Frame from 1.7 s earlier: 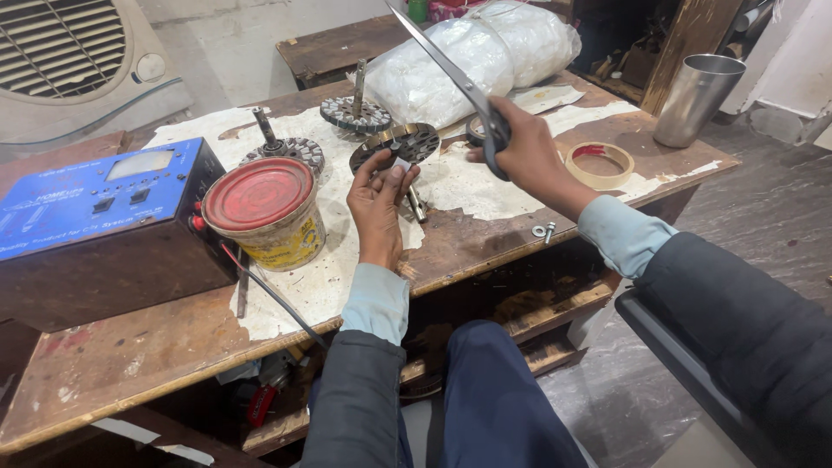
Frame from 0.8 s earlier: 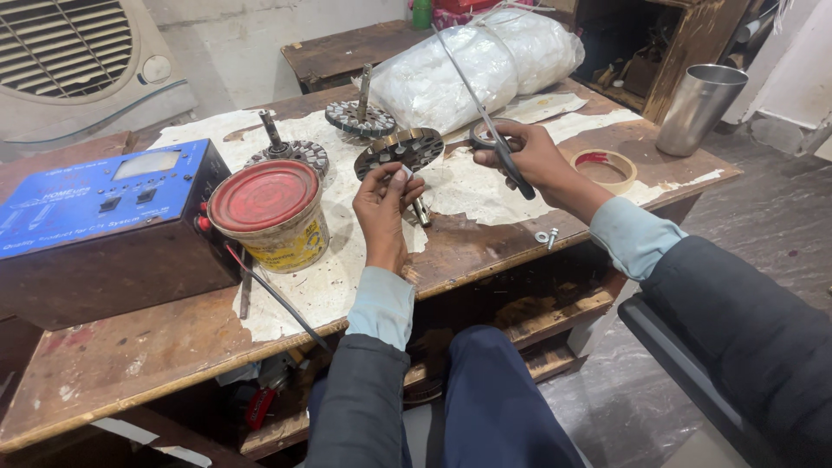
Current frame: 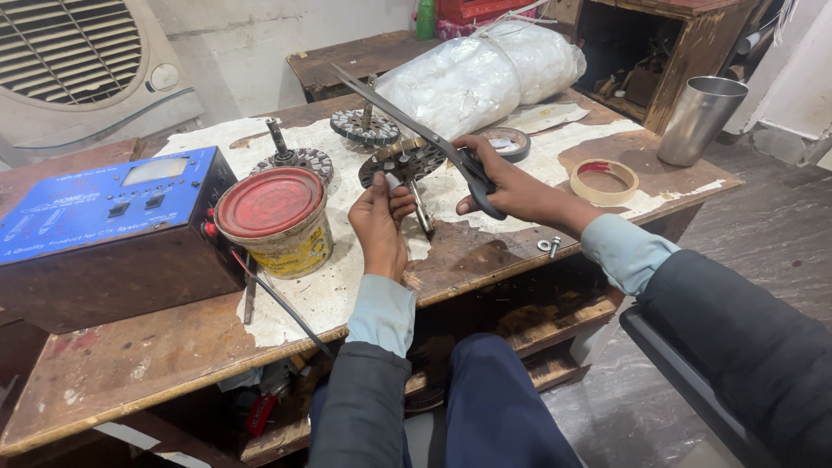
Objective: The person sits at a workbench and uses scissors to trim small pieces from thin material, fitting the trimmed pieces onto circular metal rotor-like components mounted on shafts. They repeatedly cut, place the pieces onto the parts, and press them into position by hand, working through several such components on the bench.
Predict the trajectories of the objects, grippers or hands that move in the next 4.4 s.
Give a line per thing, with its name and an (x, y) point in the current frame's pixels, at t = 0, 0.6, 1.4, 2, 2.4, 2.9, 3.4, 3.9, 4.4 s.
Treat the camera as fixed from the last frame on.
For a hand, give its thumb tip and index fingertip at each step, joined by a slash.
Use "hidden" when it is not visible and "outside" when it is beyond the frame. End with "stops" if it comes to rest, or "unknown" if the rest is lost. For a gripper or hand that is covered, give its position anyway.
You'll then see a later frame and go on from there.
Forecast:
black-handled scissors: (450, 152) (440, 187) (437, 190) (437, 190) (441, 191) (442, 194) (440, 180) (512, 186) (519, 188)
small white insulation piece: (391, 181) (372, 177) (372, 173) (372, 173) (371, 174) (371, 175) (383, 177) (407, 178) (421, 185)
left hand: (378, 173)/(394, 182) (368, 178)/(373, 187) (368, 177)/(370, 178) (370, 175)/(373, 175) (371, 174)/(374, 177) (372, 175)/(374, 180) (381, 177)/(385, 175) (406, 174)/(406, 164) (421, 184)/(418, 175)
right hand: (453, 214)/(453, 146) (458, 244)/(448, 179) (461, 246)/(448, 187) (463, 247)/(449, 188) (468, 241)/(458, 188) (470, 243)/(458, 195) (452, 232)/(446, 182) (524, 217)/(538, 204) (545, 200)/(556, 181)

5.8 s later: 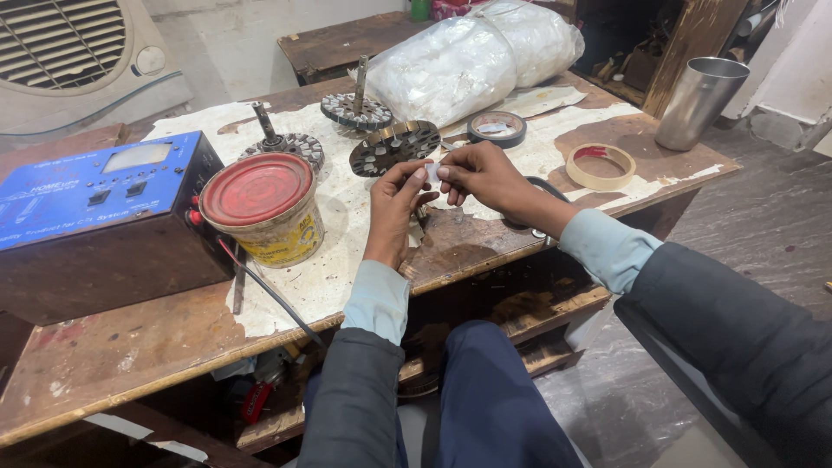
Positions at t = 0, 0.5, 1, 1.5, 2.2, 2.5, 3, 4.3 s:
black-handled scissors: (523, 199) (523, 199) (523, 199) (523, 199) (504, 182) (504, 180) (494, 165) (441, 184)
small white insulation piece: (433, 172) (433, 172) (434, 170) (435, 179) (402, 165) (399, 165) (398, 163) (383, 163)
left hand: (424, 170)/(430, 165) (423, 172)/(430, 166) (427, 171)/(430, 163) (435, 178)/(430, 174) (398, 168)/(397, 168) (400, 168)/(395, 169) (396, 165)/(396, 161) (384, 162)/(388, 157)
right hand: (441, 170)/(438, 181) (441, 171)/(438, 180) (443, 168)/(440, 178) (442, 175)/(443, 180) (532, 205)/(524, 179) (513, 215)/(523, 181) (489, 161)/(491, 173) (451, 218)/(438, 176)

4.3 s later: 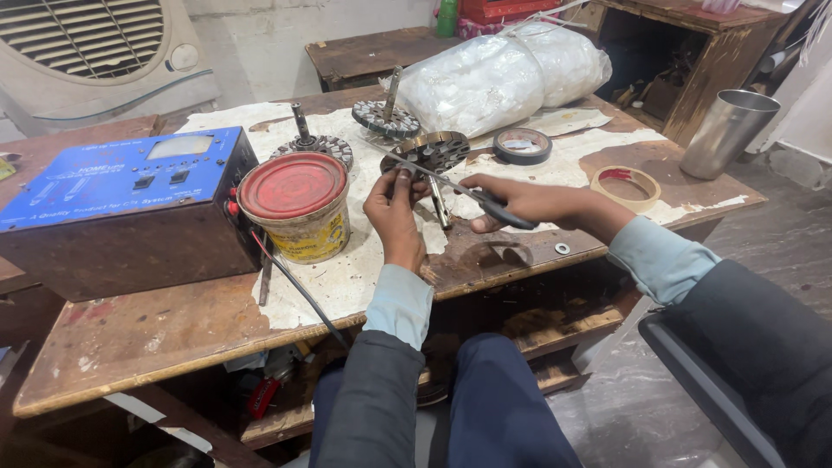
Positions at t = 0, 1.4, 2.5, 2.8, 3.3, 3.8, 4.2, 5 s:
black-handled scissors: (471, 194) (482, 192) (500, 155) (509, 160) (554, 202) stops
small white insulation piece: (406, 170) (409, 171) (415, 168) (420, 171) (436, 177) (456, 184) stops
left hand: (407, 170)/(411, 165) (407, 171)/(411, 168) (414, 170)/(409, 160) (417, 170)/(416, 163) (433, 176)/(428, 163) (455, 186)/(452, 178) (453, 188)/(456, 191) (454, 192)/(451, 184)
right hand: (471, 229)/(459, 187) (480, 230)/(468, 197) (505, 208)/(512, 168) (532, 200)/(525, 179) (471, 183)/(469, 172) (464, 189)/(464, 186) (466, 199)/(466, 188) (470, 189)/(467, 181)

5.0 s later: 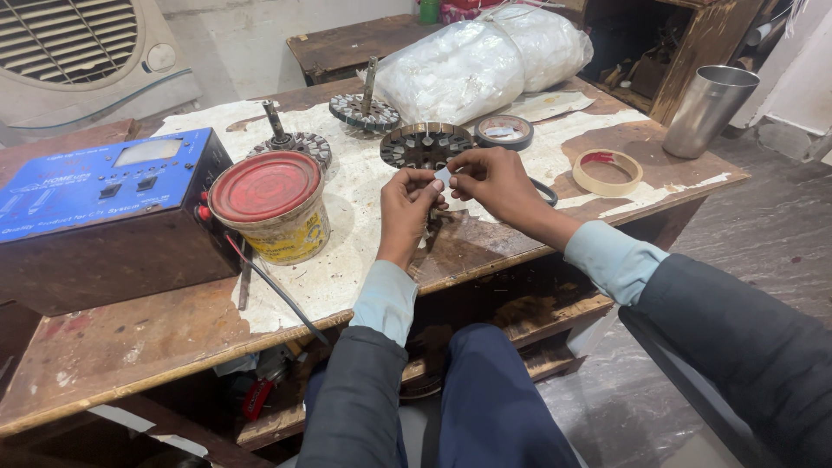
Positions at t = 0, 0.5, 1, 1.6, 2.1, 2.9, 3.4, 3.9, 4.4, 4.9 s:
small white insulation piece: (442, 177) (442, 180) (445, 180) (447, 182) (445, 184) (455, 177) (455, 181) (454, 174) (459, 175) (456, 146)
left hand: (439, 183)/(436, 176) (439, 183)/(437, 177) (439, 182)/(439, 177) (443, 182)/(442, 177) (439, 183)/(440, 176) (451, 183)/(453, 179) (453, 184)/(454, 180) (450, 177)/(453, 168) (457, 177)/(456, 171) (427, 143)/(426, 129)
right hand: (454, 179)/(451, 172) (452, 180)/(446, 173) (454, 176)/(452, 175) (456, 182)/(452, 176) (449, 194)/(453, 176) (464, 197)/(459, 182) (461, 197)/(464, 187) (459, 179)/(459, 167) (464, 175)/(464, 171) (461, 141)/(460, 140)

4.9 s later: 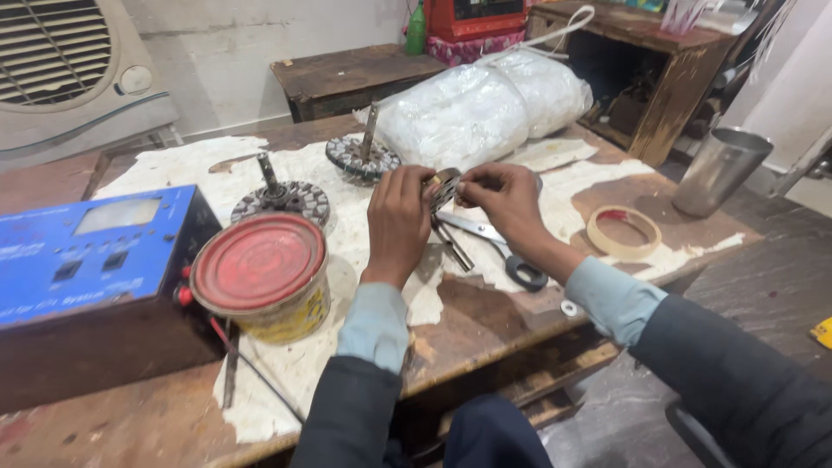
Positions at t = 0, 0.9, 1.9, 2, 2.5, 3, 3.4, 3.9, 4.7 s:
slotted metal rotor on a shaft: (435, 198) (383, 202) (399, 199) stops
small white insulation piece: (456, 190) hidden (399, 178) (398, 178) (397, 170) (389, 172) (392, 178) stops
left hand: (428, 188)/(427, 175) (365, 164)/(360, 170) (387, 174)/(389, 163) (386, 173)/(389, 163) (370, 173)/(372, 161) (361, 179)/(361, 150) (388, 185)/(369, 160) (386, 174)/(373, 158) (375, 173)/(375, 165)
right hand: (462, 185)/(461, 184) (407, 204)/(404, 205) (415, 172)/(419, 175) (412, 171)/(417, 172) (416, 189)/(427, 147) (409, 183)/(405, 135) (400, 179)/(407, 157) (402, 177)/(410, 157) (406, 178)/(391, 156)

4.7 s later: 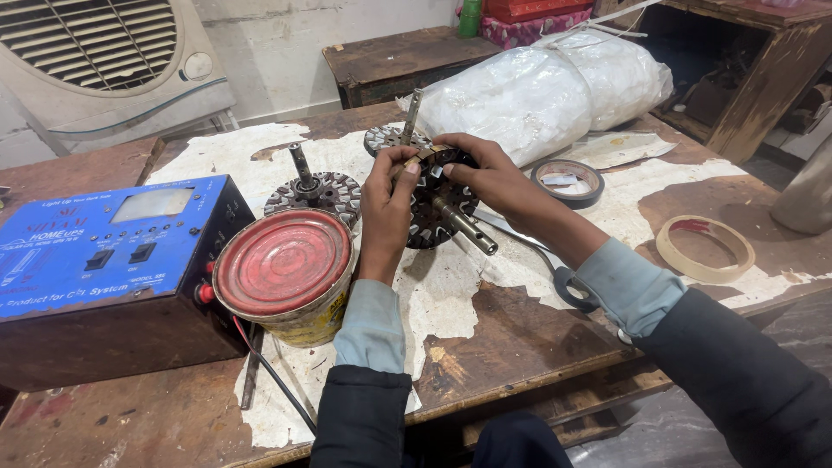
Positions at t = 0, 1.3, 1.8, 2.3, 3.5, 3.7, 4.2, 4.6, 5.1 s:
black-handled scissors: (533, 242) (533, 242) (533, 242) (533, 242) (548, 231) (547, 231) (553, 226) (544, 231) (572, 188)
slotted metal rotor on a shaft: (434, 196) (451, 200) (464, 202) (461, 215) (459, 202) (452, 196) (471, 206) (457, 200) (451, 198)
thin white insulation strip: hidden (559, 179) (558, 179) (501, 128) (440, 188) (454, 229) (489, 341) hidden hidden
left hand: (414, 165)/(416, 157) (440, 169)/(438, 163) (460, 183)/(450, 168) (446, 213)/(450, 189) (447, 196)/(448, 199) (497, 228)/(492, 217) (496, 241)/(504, 230) (481, 232)/(487, 221) (509, 247)/(512, 237)
right hand: (447, 171)/(434, 146) (568, 178)/(564, 165) (558, 177)/(560, 171) (505, 126)/(506, 119) (575, 265)/(589, 236) (570, 261)/(588, 248) (531, 241)/(541, 215) (524, 229)/(524, 231) (539, 213)/(558, 184)

